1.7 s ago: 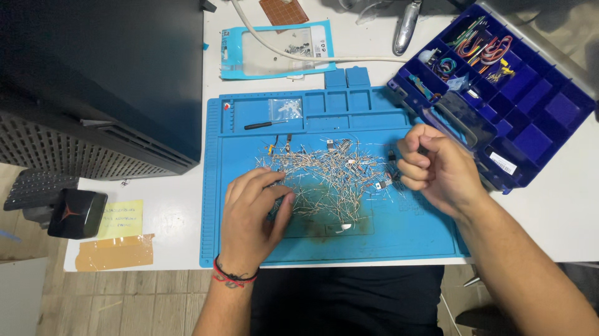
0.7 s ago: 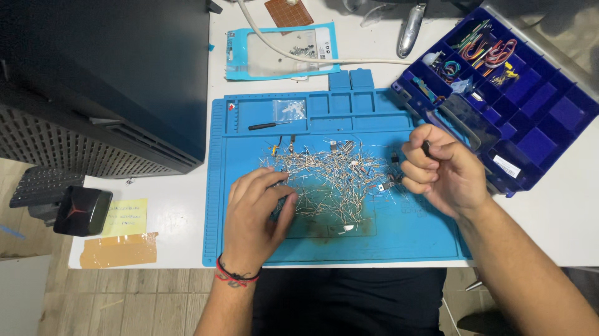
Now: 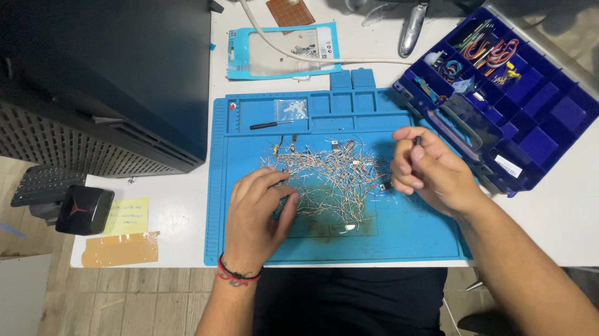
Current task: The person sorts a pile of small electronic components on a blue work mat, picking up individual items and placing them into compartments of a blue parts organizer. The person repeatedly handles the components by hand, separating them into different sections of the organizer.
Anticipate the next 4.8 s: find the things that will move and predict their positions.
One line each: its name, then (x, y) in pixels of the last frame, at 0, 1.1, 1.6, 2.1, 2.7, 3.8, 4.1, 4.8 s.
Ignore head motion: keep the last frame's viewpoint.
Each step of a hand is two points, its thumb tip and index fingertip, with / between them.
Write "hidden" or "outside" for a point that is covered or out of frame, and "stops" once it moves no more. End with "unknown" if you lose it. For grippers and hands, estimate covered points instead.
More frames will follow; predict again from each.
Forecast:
small black cylindrical component: (417, 142) (428, 152) (426, 155) (425, 155) (428, 156) (554, 76) hidden hidden
right hand: (412, 151)/(394, 134) (440, 161)/(423, 162) (437, 166)/(422, 167) (434, 165)/(422, 167) (439, 163)/(425, 167) (549, 87)/(542, 76) (505, 96)/(506, 63) (496, 102)/(510, 54)

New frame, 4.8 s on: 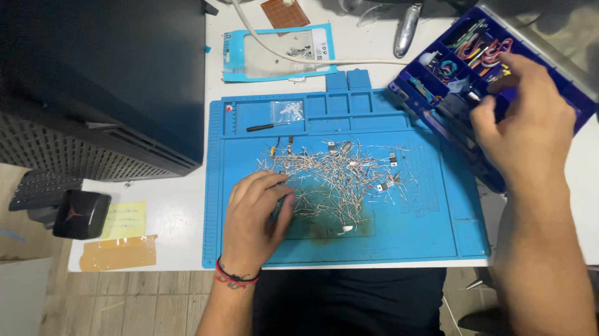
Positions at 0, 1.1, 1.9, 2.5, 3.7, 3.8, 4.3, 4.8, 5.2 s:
small silver and black component: hidden hidden (267, 205) (292, 211) hidden hidden hidden hidden hidden
pile of wire-leaded electronic components: (333, 177) (313, 182) (314, 179) (322, 178) (322, 178) (322, 178) (322, 178) (319, 178) (315, 181)
left hand: (291, 199)/(291, 191) (314, 227)/(285, 168) (266, 212)/(265, 199) (288, 207)/(289, 205) (278, 207)/(272, 192) (275, 209)/(270, 194) (296, 250)/(279, 231) (299, 232)/(281, 226) (316, 239)/(296, 195)
right hand: (491, 103)/(504, 55) (328, 215)/(309, 164) (296, 237)/(286, 202) (293, 215)/(292, 201) (443, 70)/(453, 54) (431, 82)/(437, 64) (353, 153)/(351, 149) (324, 192)/(319, 160) (324, 181)/(327, 175)

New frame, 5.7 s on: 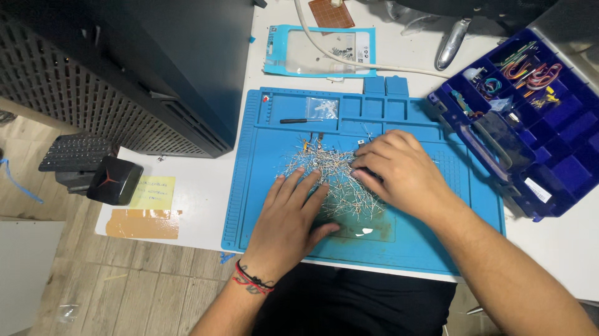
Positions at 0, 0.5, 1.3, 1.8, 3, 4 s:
small component with thin metal leads: (355, 161) (366, 154) (380, 146) (371, 152) (372, 157) (373, 158)
left hand: (339, 227)/(327, 185) (353, 178)/(350, 153) (371, 146)/(371, 147) (364, 153)/(364, 153) (367, 158)/(368, 155) (367, 160)/(370, 157)
right hand: (353, 175)/(355, 167) (369, 157)/(372, 156) (384, 147)/(389, 143) (379, 153)/(381, 149) (374, 156)/(376, 155) (377, 156)/(376, 157)

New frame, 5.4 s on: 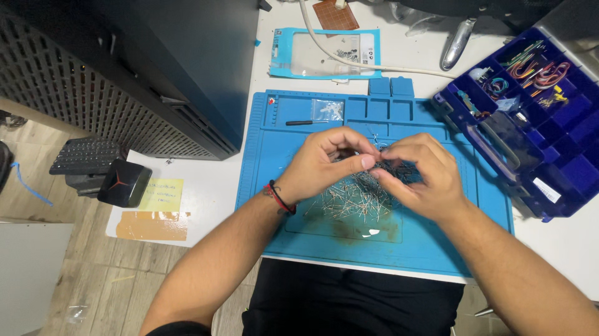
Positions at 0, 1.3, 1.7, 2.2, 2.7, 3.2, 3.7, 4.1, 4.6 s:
right hand: (373, 166)/(383, 154) (384, 159)/(388, 159) (385, 155)/(387, 156) (383, 161)/(384, 159) (384, 159)/(385, 157) (386, 158)/(386, 158) (385, 155)/(385, 154) (386, 154)/(385, 155) (391, 152)/(388, 153)

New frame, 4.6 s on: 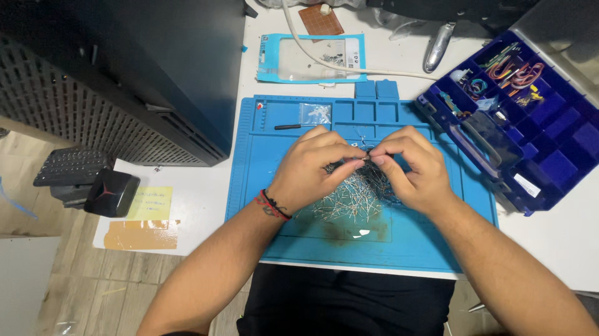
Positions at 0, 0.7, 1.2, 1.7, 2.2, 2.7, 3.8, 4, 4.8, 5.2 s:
small component with thin metal leads: (368, 155) (577, 78) hidden hidden hidden hidden hidden hidden hidden hidden
yellow component with wire leads: hidden hidden hidden hidden (301, 152) (301, 152) hidden hidden hidden (345, 147)
left hand: (359, 161)/(364, 155) (359, 155)/(359, 148) (356, 151)/(357, 145) (317, 117)/(319, 108) (300, 144)/(295, 146) (297, 156)/(298, 156) (307, 146)/(312, 143) (312, 145)/(315, 146) (314, 147)/(317, 147) (343, 148)/(341, 146)
right hand: (376, 153)/(374, 154) (565, 76)/(560, 81) outside unknown

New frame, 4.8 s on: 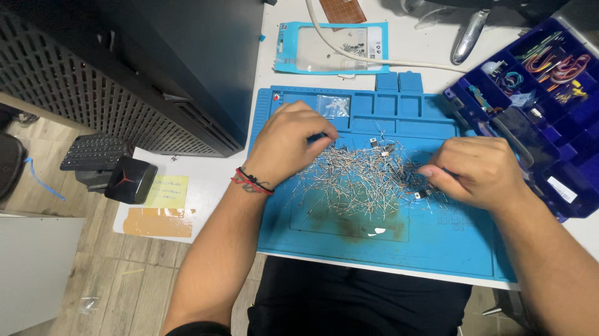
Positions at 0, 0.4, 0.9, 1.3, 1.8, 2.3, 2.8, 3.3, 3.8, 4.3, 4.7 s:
yellow component with wire leads: hidden (362, 141) (381, 154) (381, 165) (382, 163) (489, 85) (478, 95) stops
pile of wire-leaded electronic components: (362, 176) (362, 176) (362, 176) (362, 176) (362, 176) (362, 176) (362, 176) (362, 176) (375, 179) (385, 178) (386, 180)
left hand: (330, 141)/(333, 141) (361, 143)/(358, 141) (374, 158)/(376, 150) (373, 168)/(378, 164) (380, 169)/(381, 157) (381, 162)/(380, 152) (369, 145)/(368, 123) (363, 139)/(363, 126) (373, 162)/(376, 145) (377, 192)/(380, 164) (377, 184)/(378, 167)
right hand: (421, 167)/(440, 174) (397, 181)/(409, 153) (394, 161)/(395, 157) (394, 166)/(397, 147) (389, 164)/(386, 160) (501, 90)/(503, 87) (516, 87)/(522, 78) (394, 168)/(394, 146) (392, 172)/(392, 154) (408, 156)/(403, 151) (397, 157)/(397, 150)

